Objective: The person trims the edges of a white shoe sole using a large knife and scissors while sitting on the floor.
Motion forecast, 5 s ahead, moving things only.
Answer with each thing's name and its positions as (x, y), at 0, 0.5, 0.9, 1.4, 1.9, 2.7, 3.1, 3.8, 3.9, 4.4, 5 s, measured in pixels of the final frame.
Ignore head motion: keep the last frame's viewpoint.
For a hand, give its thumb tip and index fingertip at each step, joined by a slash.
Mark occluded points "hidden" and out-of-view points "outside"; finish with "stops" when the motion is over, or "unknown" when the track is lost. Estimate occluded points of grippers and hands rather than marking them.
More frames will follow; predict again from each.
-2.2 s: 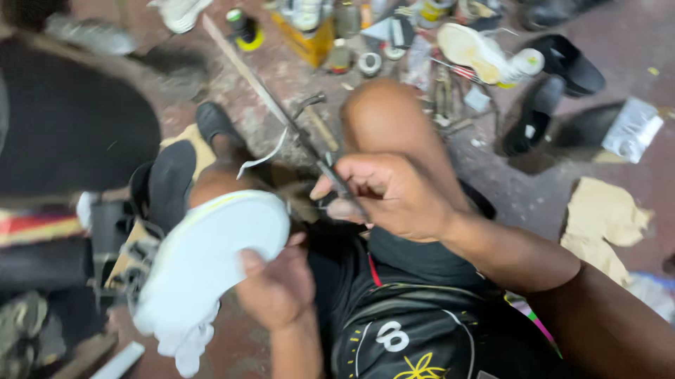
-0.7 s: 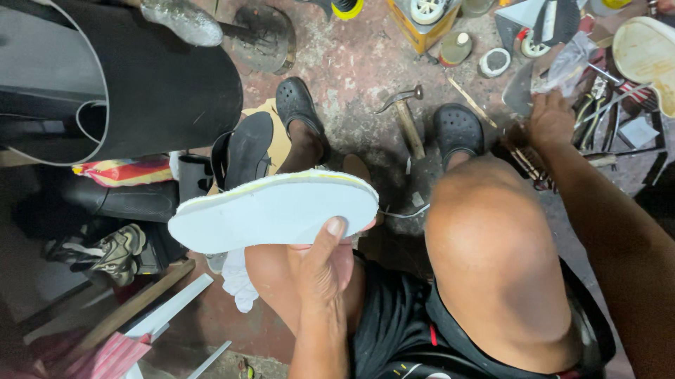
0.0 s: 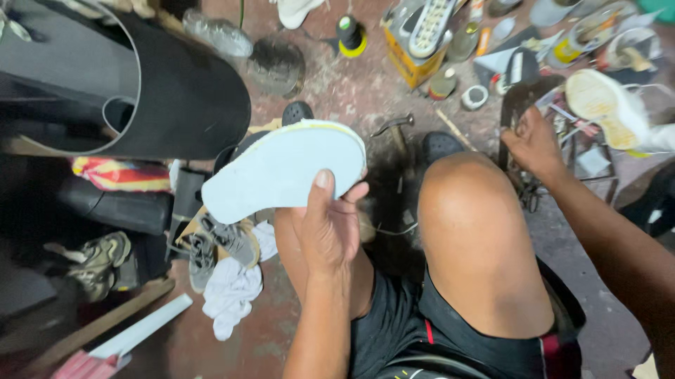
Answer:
white shoe sole: (287, 168) (246, 194) (236, 214) (239, 215) (239, 216) (240, 213) (239, 212) (233, 214) (235, 211) (241, 208) (241, 197)
large broad-bladed knife: (519, 114) (422, 210) (348, 240) (344, 241) (354, 208) (352, 229) (353, 251) (363, 256) (360, 253) (355, 263) (358, 252)
left hand: (325, 178)/(320, 152) (294, 191)/(284, 158) (285, 214)/(273, 176) (282, 223)/(279, 177) (294, 221)/(282, 182) (287, 234)/(262, 162) (284, 243)/(252, 158) (291, 248)/(255, 158) (292, 249)/(258, 157) (287, 242)/(268, 155) (297, 227)/(296, 172)
right hand: (504, 130)/(518, 121) (391, 169)/(395, 146) (334, 212)/(318, 182) (323, 215)/(314, 178) (342, 194)/(330, 156) (335, 212)/(328, 175) (331, 231)/(319, 189) (356, 222)/(327, 188) (349, 225)/(328, 184) (357, 229)/(325, 197) (360, 225)/(329, 189)

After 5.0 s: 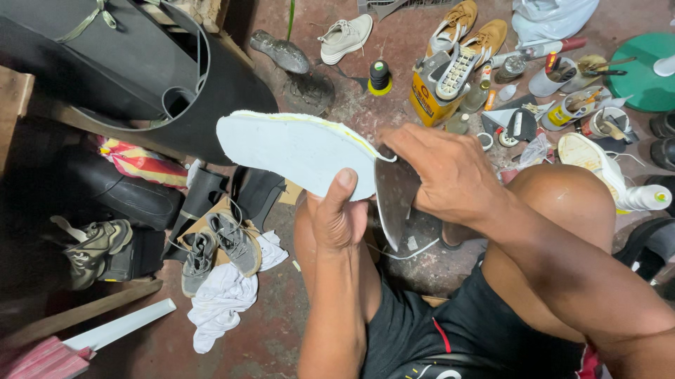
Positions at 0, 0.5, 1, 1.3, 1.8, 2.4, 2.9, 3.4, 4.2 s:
white shoe sole: (299, 152) (311, 150) (300, 150) (298, 150) (298, 146) (308, 142) (310, 140) (311, 133) (327, 145)
large broad-bladed knife: (395, 198) (397, 189) (400, 194) (395, 202) (397, 193) (397, 177) (401, 185) (490, 100) (413, 117)
left hand: (348, 174)/(342, 141) (348, 176)/(349, 149) (352, 177)/(353, 149) (347, 173)/(348, 147) (348, 178)/(347, 148) (351, 177)/(353, 146) (354, 180)/(358, 147) (374, 201)/(373, 156) (318, 144)/(330, 116)
right hand: (399, 173)/(382, 137) (387, 170)/(381, 133) (390, 172)/(379, 133) (385, 178)/(377, 141) (382, 172)/(378, 141) (393, 157)/(382, 130) (382, 161)/(375, 131) (411, 141)/(394, 135) (402, 123)/(398, 120)

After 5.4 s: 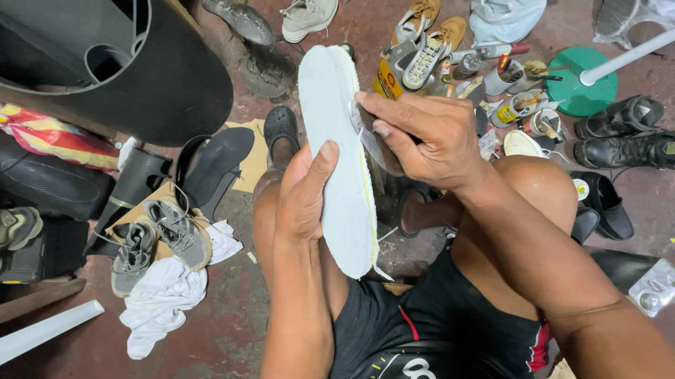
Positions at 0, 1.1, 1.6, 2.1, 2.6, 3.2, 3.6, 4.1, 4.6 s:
white shoe sole: (340, 158) (351, 162) (350, 160) (359, 160) (354, 158) (351, 156) (356, 154) (351, 152) (347, 148)
large broad-bladed knife: (380, 139) (387, 142) (383, 139) (388, 131) (385, 133) (393, 152) (391, 137) (400, 162) (395, 161)
left hand: (327, 144)/(350, 124) (341, 143)/(367, 128) (336, 140)/(363, 123) (348, 139)/(373, 124) (340, 136)/(366, 119) (337, 133)/(366, 120) (347, 135)/(370, 115) (339, 134)/(363, 112) (333, 130)/(357, 108)
right hand: (378, 120)/(366, 92) (391, 122)/(375, 99) (390, 123)/(373, 103) (394, 112)/(379, 90) (394, 119)/(377, 101) (399, 131)/(375, 111) (396, 119)/(402, 113) (405, 136)/(411, 135) (401, 139)/(405, 137)

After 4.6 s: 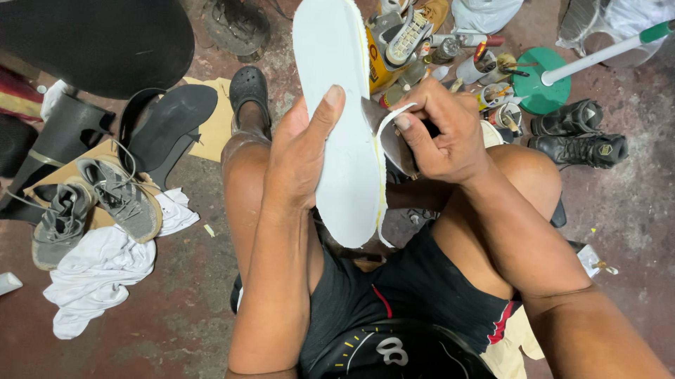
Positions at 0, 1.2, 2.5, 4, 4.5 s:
white shoe sole: (342, 118) (336, 112) (318, 103) (317, 102) (294, 80)
large broad-bladed knife: (389, 138) (377, 128) (372, 150) (409, 82) (413, 121)
left hand: (333, 93)/(353, 76) (325, 86)/(347, 74) (300, 74)/(328, 64) (334, 112)/(313, 59) (313, 98)/(285, 49)
right hand: (399, 114)/(402, 113) (386, 107)/(394, 112) (382, 127)/(389, 128) (421, 57)/(395, 74) (438, 93)/(366, 119)

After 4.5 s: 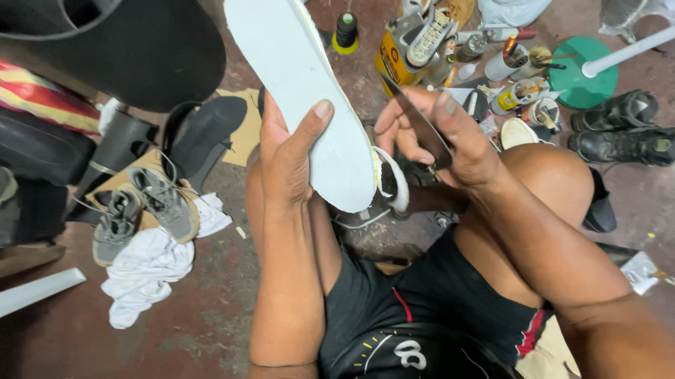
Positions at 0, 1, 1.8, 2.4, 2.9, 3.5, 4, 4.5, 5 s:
white shoe sole: (309, 93) (340, 112) (343, 111) (334, 105) (334, 107) (327, 102) (318, 100) (315, 98) (313, 96)
large broad-bladed knife: (422, 126) (383, 108) (379, 117) (383, 120) (382, 130) (374, 122) (368, 129) (366, 135) (365, 136)
left hand: (325, 109)/(301, 63) (342, 107)/(348, 77) (340, 102)/(351, 76) (329, 99)/(340, 72) (329, 97)/(339, 72) (320, 93)/(332, 68) (309, 91)/(321, 67) (305, 89)/(319, 67) (303, 88)/(317, 67)
right hand: (443, 100)/(378, 125) (391, 96)/(390, 75) (385, 103)/(384, 85) (389, 107)/(385, 91) (388, 112)/(382, 94) (386, 113)/(378, 96) (379, 120)/(371, 101) (376, 126)/(367, 110) (376, 126)/(366, 110)

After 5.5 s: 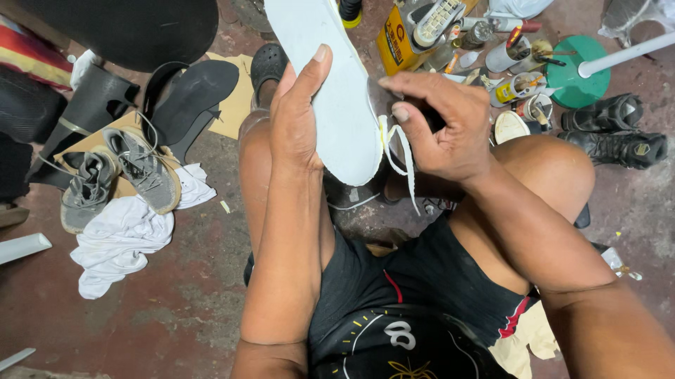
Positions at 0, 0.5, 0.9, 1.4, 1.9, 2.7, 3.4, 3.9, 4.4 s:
white shoe sole: (329, 66) (328, 67) (326, 64) (325, 64) (316, 71) (354, 83) (363, 132) (367, 151) (371, 158)
large broad-bladed knife: (386, 109) (386, 110) (385, 105) (384, 112) (425, 81) (434, 49) (439, 52) (430, 38) (420, 47)
left hand: (318, 55)/(333, 36) (315, 53)/(329, 36) (312, 53)/(327, 36) (309, 51)/(324, 31) (304, 57)/(313, 22) (356, 105)/(360, 70) (355, 84)/(348, 36) (368, 87)/(370, 61) (380, 89)/(386, 57)
right hand: (396, 103)/(391, 83) (395, 108)/(393, 92) (396, 103)/(392, 88) (395, 110)/(391, 96) (438, 51)/(400, 57) (399, 83)/outside (459, 30)/(419, 4) (449, 13)/outside (431, 27)/outside

